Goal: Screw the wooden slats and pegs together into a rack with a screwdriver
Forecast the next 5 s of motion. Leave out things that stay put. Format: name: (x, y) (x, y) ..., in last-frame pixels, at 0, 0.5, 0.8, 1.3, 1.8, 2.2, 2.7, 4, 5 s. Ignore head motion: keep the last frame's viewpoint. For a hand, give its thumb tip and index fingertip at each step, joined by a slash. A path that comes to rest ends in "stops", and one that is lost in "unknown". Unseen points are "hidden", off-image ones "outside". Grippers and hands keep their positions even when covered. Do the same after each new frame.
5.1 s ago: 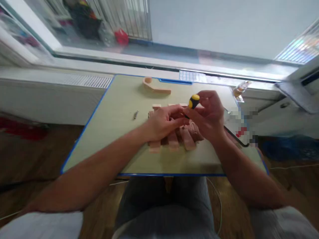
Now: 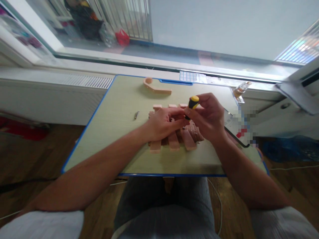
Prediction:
right hand: (185, 111)/(193, 103) (187, 112)/(192, 97) (188, 110)/(191, 96) (186, 112)/(194, 99) (186, 110)/(194, 101) (188, 112)/(189, 100) (183, 114)/(196, 107) (187, 110)/(198, 106) (189, 110)/(196, 103)

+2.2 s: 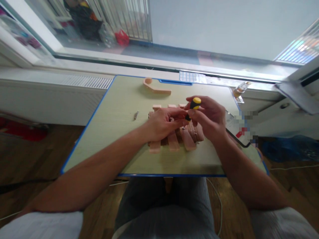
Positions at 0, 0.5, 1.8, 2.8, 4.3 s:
right hand: (188, 112)/(189, 101) (183, 114)/(195, 107) (187, 111)/(198, 106) (189, 111)/(196, 103) (186, 114)/(197, 106)

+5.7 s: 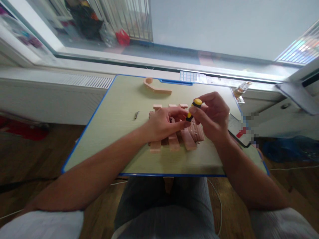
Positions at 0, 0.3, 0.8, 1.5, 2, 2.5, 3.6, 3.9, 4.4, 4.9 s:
right hand: (189, 111)/(198, 105) (189, 111)/(196, 104) (187, 112)/(200, 107) (190, 111)/(196, 106) (194, 108)/(193, 103) (189, 111)/(196, 105) (193, 109)/(191, 103) (189, 111)/(199, 108) (191, 110)/(193, 106) (188, 112)/(196, 107)

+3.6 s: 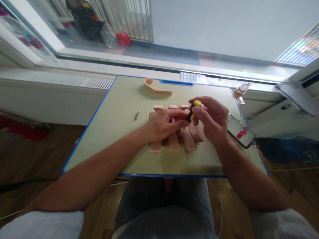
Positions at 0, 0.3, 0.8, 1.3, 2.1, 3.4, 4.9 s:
right hand: (193, 110)/(192, 103) (189, 111)/(199, 108) (191, 111)/(193, 107) (188, 113)/(196, 107) (187, 114)/(198, 109) (190, 112)/(198, 107) (187, 115)/(195, 109)

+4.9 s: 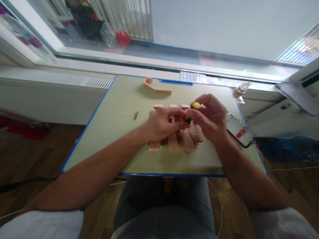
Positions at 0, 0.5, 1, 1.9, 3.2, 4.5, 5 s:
yellow and black screwdriver: (193, 110) (194, 110) (195, 110) (195, 110) (202, 105) (196, 121) (196, 121)
curved wooden hook slat: (156, 90) (156, 90) (156, 90) (156, 90) (156, 90) (189, 95) (207, 115)
left hand: (191, 125)/(190, 121) (191, 126)/(191, 121) (192, 127)/(190, 120) (192, 125)/(192, 123) (166, 81)/(168, 81) (182, 100)/(183, 95) (165, 97)/(170, 90)
right hand: (186, 115)/(194, 108) (184, 112)/(197, 111) (184, 113)/(197, 112) (186, 113)/(191, 114) (194, 106)/(198, 103) (200, 92)/(196, 93) (204, 119)/(214, 119)

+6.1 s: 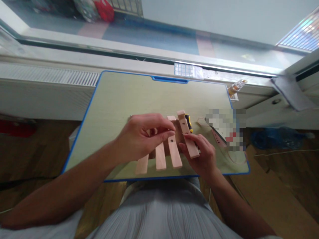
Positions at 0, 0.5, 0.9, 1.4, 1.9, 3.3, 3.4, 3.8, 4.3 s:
yellow and black screwdriver: (189, 123) (189, 123) (189, 123) (189, 123) (189, 123) (209, 130) (211, 134) (213, 136) (217, 132)
curved wooden hook slat: (187, 135) (184, 136) (184, 141) (185, 140) (187, 146) stops
small metal screw: (175, 131) (165, 111) (169, 99) (165, 105) (163, 105) (183, 126) (183, 129) (183, 129) (193, 123)
left hand: (172, 133)/(175, 133) (167, 113)/(165, 110) (168, 98)/(168, 95) (165, 103)/(165, 101) (162, 103)/(162, 101) (181, 132)/(187, 131) (180, 132)/(187, 131) (180, 133)/(186, 135) (157, 115)/(152, 102)
right hand: (182, 145)/(183, 138) (182, 150)/(179, 139) (181, 154)/(178, 143) (183, 153)/(179, 143) (197, 136)/(196, 134) (198, 135)/(196, 126) (197, 136)/(199, 125) (196, 139)/(199, 128) (209, 129)/(208, 127)

